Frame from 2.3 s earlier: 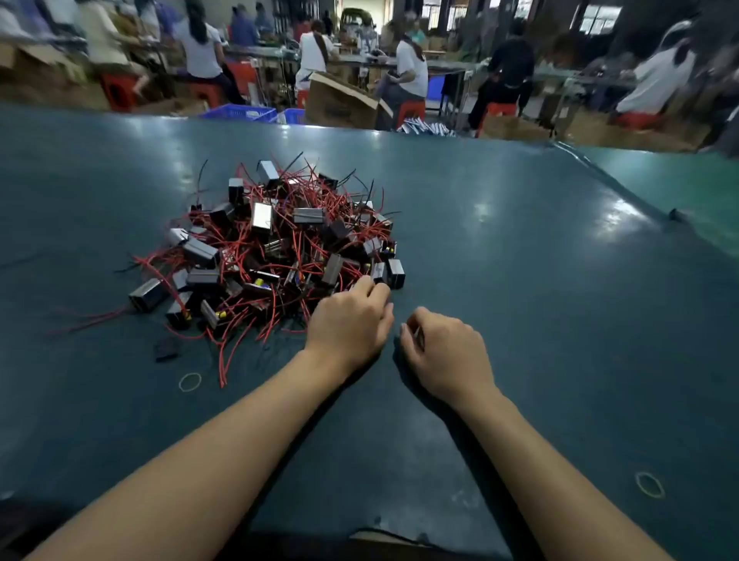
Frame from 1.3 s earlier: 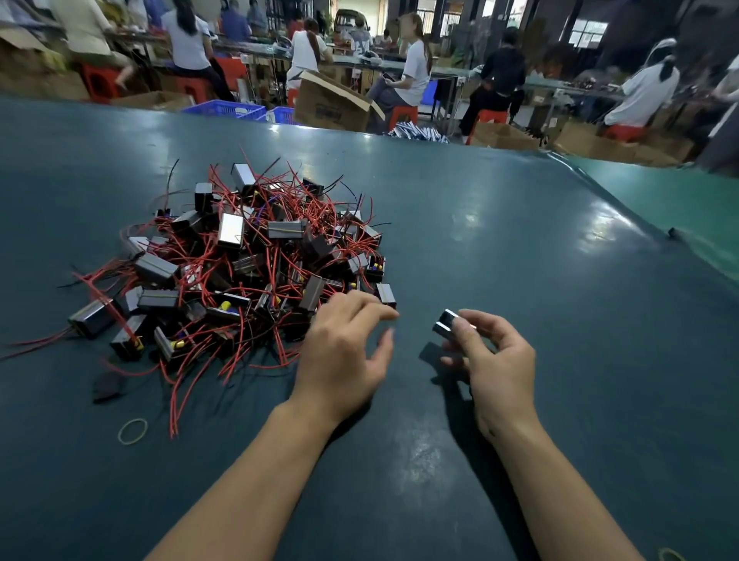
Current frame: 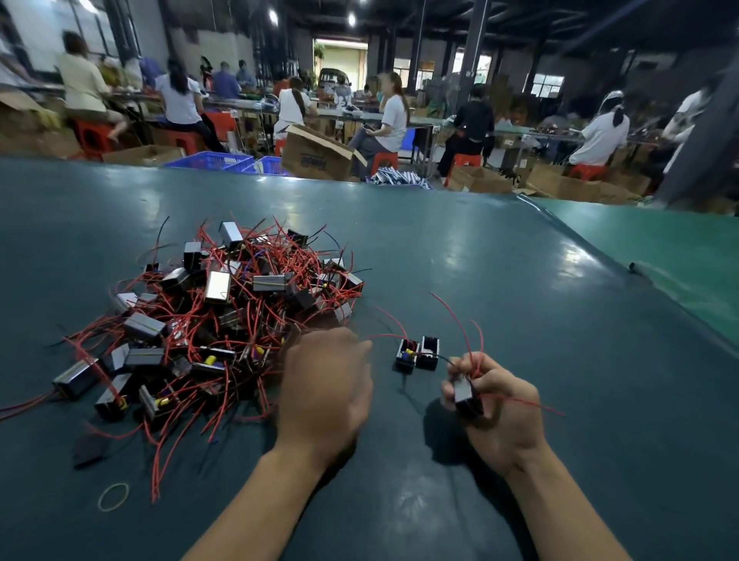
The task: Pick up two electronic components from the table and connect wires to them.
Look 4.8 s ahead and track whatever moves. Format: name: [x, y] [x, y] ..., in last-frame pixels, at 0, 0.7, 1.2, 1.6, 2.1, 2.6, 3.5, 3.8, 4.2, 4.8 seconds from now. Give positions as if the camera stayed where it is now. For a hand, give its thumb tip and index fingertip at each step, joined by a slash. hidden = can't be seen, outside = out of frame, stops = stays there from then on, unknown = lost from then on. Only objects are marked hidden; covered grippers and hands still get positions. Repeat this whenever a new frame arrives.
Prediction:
black electronic component with red and black wires: [466, 396] [472, 371] [437, 383] [461, 391] [475, 412] [484, 426] [432, 451] [421, 443] [423, 443] [418, 439]
black electronic component with red and black wires: [405, 356] [369, 357] [403, 424] [411, 430] [393, 418] [411, 411] [404, 411] [391, 405] [386, 406] [382, 404]
left hand: [363, 366]/[363, 343] [362, 370]/[361, 363] [424, 425]/[404, 416] [407, 420]/[414, 388] [374, 379]/[371, 382] [397, 414]/[405, 409] [404, 383]/[407, 374] [398, 374]/[399, 370] [394, 371]/[396, 364] [392, 371]/[395, 371]
right hand: [469, 391]/[460, 375] [481, 359]/[480, 350] [441, 357]/[432, 355] [457, 362]/[455, 355] [480, 393]/[457, 376] [469, 370]/[472, 367] [415, 380]/[416, 367] [398, 382]/[407, 379] [400, 383]/[405, 369] [393, 376]/[400, 367]

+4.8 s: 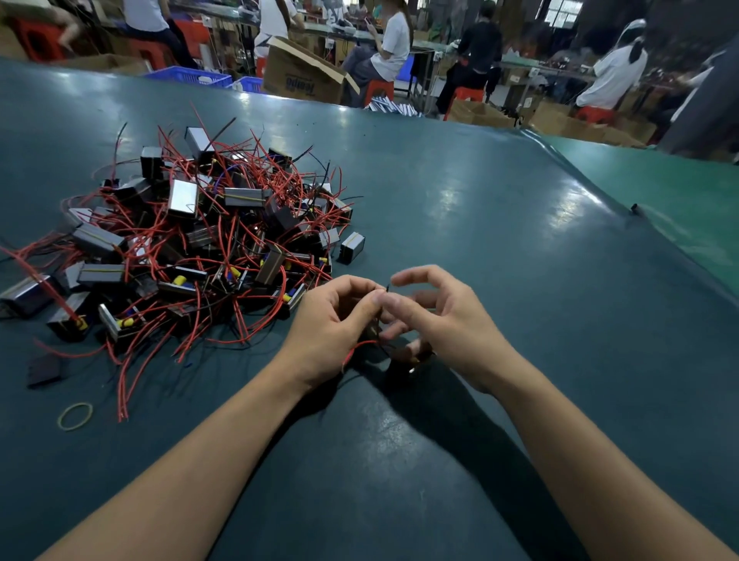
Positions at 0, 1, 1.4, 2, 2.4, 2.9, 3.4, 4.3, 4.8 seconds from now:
black electronic component with red and black wires: [406, 363] [402, 358] [388, 350] [388, 358] [389, 357] [391, 361] [392, 355] [399, 354] [388, 360]
black electronic component with red and black wires: [369, 330] [346, 311] [335, 310] [343, 311] stops
left hand: [381, 296]/[385, 297] [378, 292]/[377, 298] [367, 287]/[366, 296] [379, 289]/[380, 295] [383, 296]/[384, 299] [380, 297]/[381, 296] [376, 297]/[375, 301] [383, 304]/[384, 310] [378, 295]/[380, 298]
right hand: [383, 300]/[391, 292] [389, 292]/[397, 302] [432, 270]/[437, 280] [386, 295]/[392, 298] [389, 295]/[391, 295] [394, 290]/[396, 296] [397, 294]/[402, 308] [394, 297]/[394, 305] [390, 286]/[387, 298]

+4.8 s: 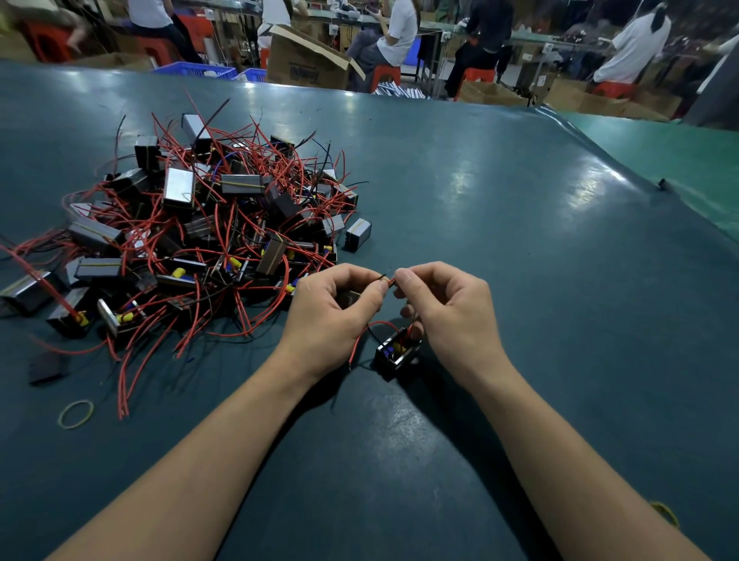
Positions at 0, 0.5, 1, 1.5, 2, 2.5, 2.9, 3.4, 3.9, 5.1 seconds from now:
black electronic component with red and black wires: [348, 298] [347, 297] [348, 298] [348, 298] [352, 301] [352, 301] [352, 301] [359, 307] [349, 305] [361, 314]
left hand: [386, 283]/[388, 286] [384, 278]/[384, 279] [381, 275]/[385, 277] [388, 279]/[385, 283] [388, 286]/[390, 291] [387, 286]/[387, 291] [390, 287]/[390, 293] [390, 290]/[392, 292] [388, 291]/[390, 296] [368, 273]/[374, 274]
right hand: [398, 272]/[396, 285] [394, 283]/[397, 289] [395, 284]/[397, 289] [401, 278]/[403, 282] [401, 279]/[403, 283] [398, 279]/[410, 299] [405, 284]/[406, 285] [409, 283]/[414, 304] [406, 289]/[403, 286] [389, 306]/[382, 292]

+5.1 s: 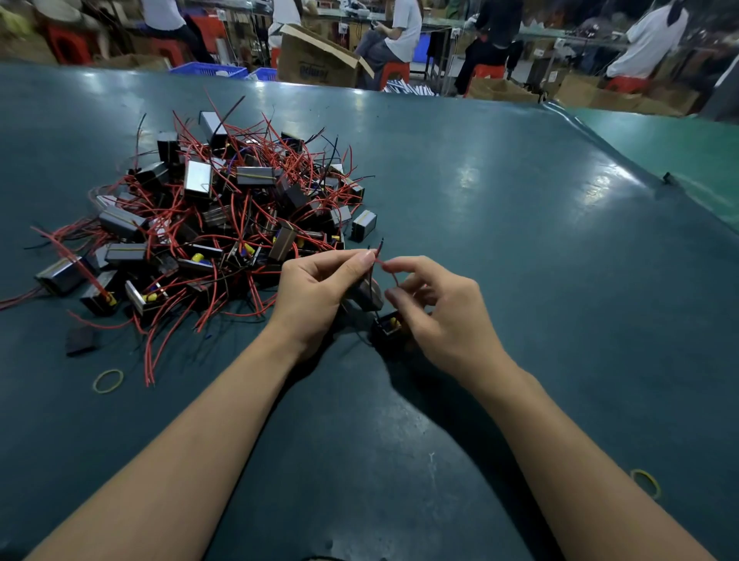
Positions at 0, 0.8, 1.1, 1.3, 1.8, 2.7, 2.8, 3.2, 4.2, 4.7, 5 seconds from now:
black electronic component with red and black wires: [390, 330] [394, 337] [393, 333] [393, 333] [395, 328] [384, 337] [388, 347] [382, 341] [393, 355] [381, 341] [384, 344]
black electronic component with red and black wires: [365, 296] [355, 296] [357, 296] [357, 295] [363, 294] [353, 286] [355, 288] [367, 298] [403, 327] [369, 312] [365, 317]
left hand: [371, 258]/[377, 259] [384, 271]/[382, 269] [385, 269]/[384, 266] [387, 270]/[388, 264] [389, 279]/[391, 273] [388, 271]/[389, 265] [391, 273]/[391, 267] [374, 259]/[372, 259] [372, 271]/[382, 264] [384, 267]/[383, 261] [386, 270]/[386, 265]
right hand: [390, 289]/[384, 276] [410, 266]/[411, 258] [397, 269]/[407, 270] [399, 270]/[397, 268] [406, 273]/[407, 277] [405, 270]/[406, 272] [402, 272]/[398, 274] [419, 265]/[422, 270] [405, 280]/[411, 298] [393, 277]/[395, 270] [397, 271]/[394, 267]

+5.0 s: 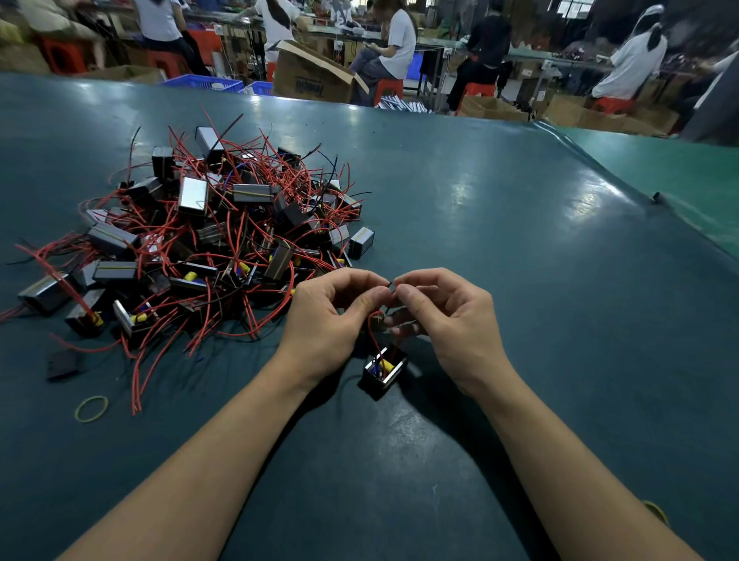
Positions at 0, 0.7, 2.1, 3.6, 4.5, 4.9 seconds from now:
black electronic component with red and black wires: [365, 339] [368, 336] [356, 312] [356, 317] stops
left hand: [386, 291]/[387, 285] [385, 292]/[386, 281] [381, 295]/[388, 290] [385, 305]/[391, 306] stops
right hand: [398, 292]/[395, 288] [395, 295]/[391, 287] [406, 288]/[408, 296] [404, 296]/[402, 296] [400, 296]/[399, 301] [401, 295]/[406, 306]

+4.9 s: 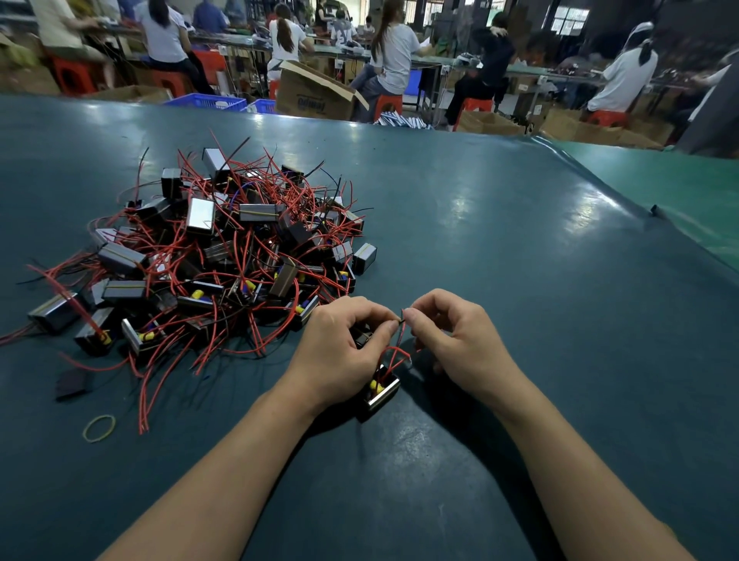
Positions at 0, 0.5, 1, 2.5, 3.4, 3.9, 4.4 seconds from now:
left hand: [392, 323]/[399, 322] [396, 323]/[400, 324] [400, 325]/[404, 325] [393, 317]/[397, 316] [388, 313]/[390, 314] [388, 310]/[392, 310] [385, 309]/[390, 308]
right hand: [404, 311]/[409, 322] [405, 312]/[413, 329] [408, 314]/[417, 325] [404, 310]/[409, 323] [393, 319]/[393, 322] stops

